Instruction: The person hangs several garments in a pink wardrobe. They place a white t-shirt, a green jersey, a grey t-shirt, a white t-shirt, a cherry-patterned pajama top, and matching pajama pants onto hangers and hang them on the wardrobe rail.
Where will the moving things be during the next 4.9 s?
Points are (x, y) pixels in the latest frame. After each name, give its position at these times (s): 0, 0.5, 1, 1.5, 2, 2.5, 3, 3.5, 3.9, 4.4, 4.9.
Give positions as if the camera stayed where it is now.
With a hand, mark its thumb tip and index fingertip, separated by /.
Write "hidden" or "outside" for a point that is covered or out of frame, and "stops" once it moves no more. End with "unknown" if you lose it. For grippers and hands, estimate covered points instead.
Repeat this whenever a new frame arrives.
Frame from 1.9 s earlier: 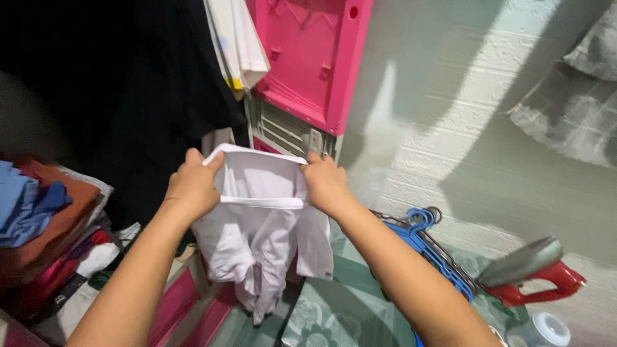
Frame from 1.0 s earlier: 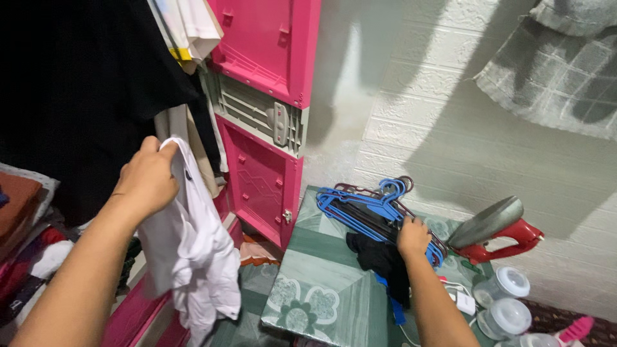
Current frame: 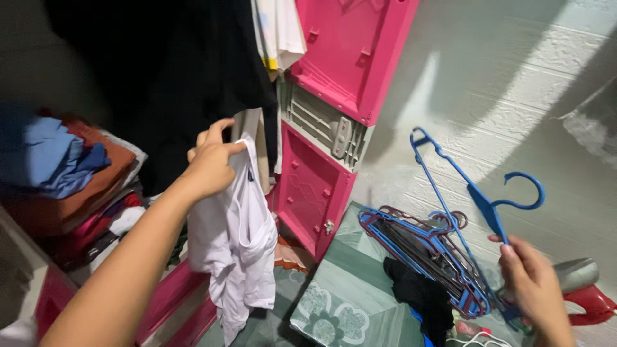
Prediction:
white t-shirt: (233, 236) (243, 244) (267, 234) (258, 182) (265, 186) (273, 201) (272, 233) (232, 228) (213, 201) (187, 124) (171, 74)
blue plastic hanger: (477, 212) (308, 221) (302, 188) (304, 135) (295, 123) (293, 128) (251, 130) (168, 105) (125, 62) outside outside
left hand: (224, 174)/(247, 149) (231, 180)/(263, 160) (256, 202)/(290, 173) (271, 216)/(280, 190) (305, 251)/(304, 250) (315, 249)/(315, 245) (214, 123)/(212, 93) (134, 101)/(140, 99) (97, 84)/(102, 75) (65, 6)/(70, 7) outside
right hand: (504, 254)/(494, 245) (349, 248)/(346, 236) (324, 211)/(313, 209) (323, 153)/(312, 153) (310, 133)/(303, 133) (302, 141)/(301, 138) (305, 147)/(300, 143) (277, 122)/(277, 116) (260, 90)/(258, 80) (229, 23)/outside outside

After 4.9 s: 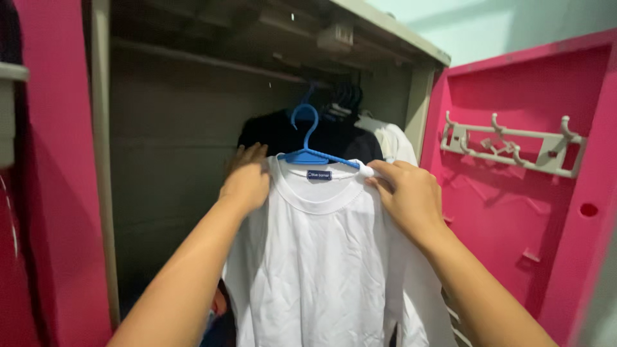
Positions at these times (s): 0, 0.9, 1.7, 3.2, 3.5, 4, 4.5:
white t-shirt: (323, 265) (307, 214) (305, 228) (326, 287) stops
blue plastic hanger: (307, 156) (304, 110) (315, 125) hidden hidden hidden hidden
left hand: (268, 171)/(265, 142) (264, 157)/(250, 115) (264, 163)/(250, 122) outside/(286, 316) outside outside outside
right hand: (368, 179)/(370, 165) (340, 123)/(345, 121) (352, 137)/(353, 140) outside outside outside outside/(307, 346)

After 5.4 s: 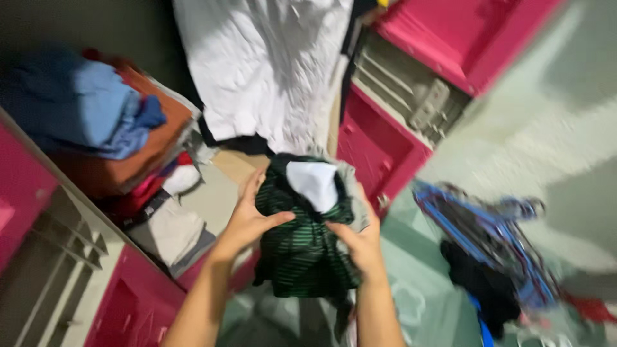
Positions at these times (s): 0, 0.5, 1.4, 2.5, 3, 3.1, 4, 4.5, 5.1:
green jersey: (304, 231) (451, 303) (453, 280) (476, 288) (446, 287) (447, 288) (549, 306) (584, 307) (534, 246)
grey t-shirt: (351, 193) outside (513, 309) stops
left hand: (288, 216)/(267, 173) (386, 265)/(389, 240) (412, 281)/(407, 271) (399, 237)/(401, 236) (402, 267)/(399, 245) (396, 258)/(398, 248) (400, 271)/(396, 266) (455, 187)/(460, 167) (268, 38)/(256, 58)
right hand: (329, 225)/(346, 182) (453, 255)/(440, 227) (445, 273)/(458, 259) (409, 253)/(409, 248) (419, 254)/(416, 253) (437, 246)/(431, 246) (530, 210)/(518, 201) (485, 222)/(504, 176) (450, 173)/(439, 170)

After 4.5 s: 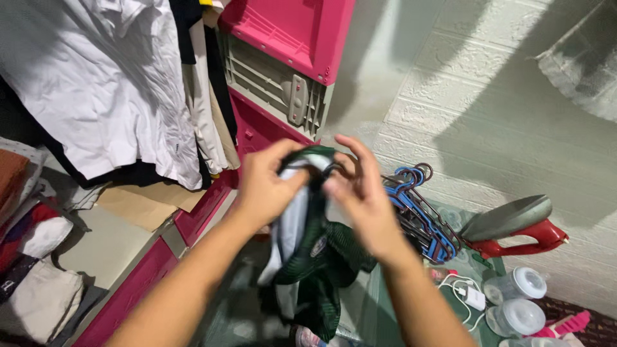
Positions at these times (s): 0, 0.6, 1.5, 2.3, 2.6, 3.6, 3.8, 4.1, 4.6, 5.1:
green jersey: (313, 246) (221, 195) (218, 237) (260, 213) (219, 228) (214, 240) (201, 246) (197, 257) (181, 271) (197, 209)
maroon plastic hanger: hidden hidden hidden hidden (403, 189) (417, 196) (318, 229) (269, 224) (251, 216) (266, 187)
left hand: (309, 168)/(307, 148) (35, 54)/(38, 78) (85, 136)/(121, 101) (197, 164)/(232, 136) (205, 167)/(233, 143) (178, 170)/(211, 137) (177, 174)/(211, 139) (186, 195)/(221, 167) (161, 197)/(158, 178) (246, 266)/(230, 242)
right hand: (328, 193)/(336, 147) (311, 157)/(300, 156) (341, 129)/(333, 104) (372, 172)/(367, 171) (407, 205)/(415, 201) (435, 234)/(425, 228) (369, 263)/(363, 250) (293, 245)/(287, 235) (290, 253)/(282, 241) (309, 238)/(291, 224)

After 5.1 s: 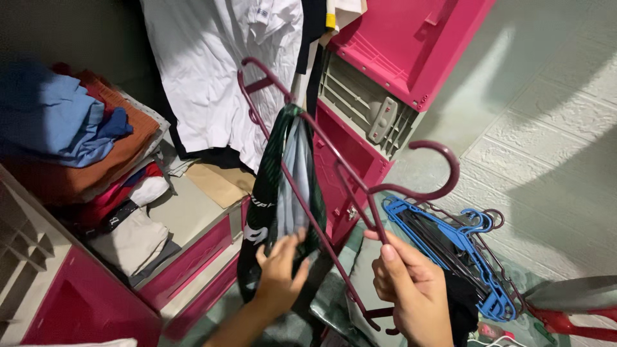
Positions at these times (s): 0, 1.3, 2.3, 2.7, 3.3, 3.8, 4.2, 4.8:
green jersey: (281, 198) (285, 269) (295, 260) (279, 224) (161, 147) outside outside outside
maroon plastic hanger: (352, 193) (285, 208) (312, 173) (290, 126) outside outside outside outside
left hand: (306, 260)/(298, 235) (307, 265)/(306, 256) (209, 162)/(217, 167) (183, 120)/(189, 122) (215, 1)/outside outside outside outside
right hand: (387, 252)/(368, 234) (327, 232)/(319, 230) (382, 219)/(376, 196) (392, 198)/(389, 183) (303, 38)/(303, 22) outside outside outside

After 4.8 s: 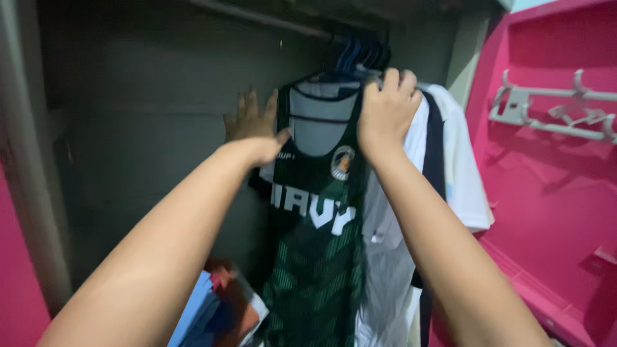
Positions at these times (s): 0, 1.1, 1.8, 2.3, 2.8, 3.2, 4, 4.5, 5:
green jersey: (313, 207) (314, 225) stops
maroon plastic hanger: (328, 85) (337, 71) (337, 71) (337, 71) (337, 71) (337, 71) hidden hidden hidden
left hand: (290, 131)/(273, 90) (285, 150)/(272, 105) (293, 165)/(282, 121) (351, 278)/(328, 221) outside/(317, 300) outside outside outside outside
right hand: (370, 98)/(372, 91) (280, 314)/(260, 296) outside outside/(410, 342) outside outside outside outside outside

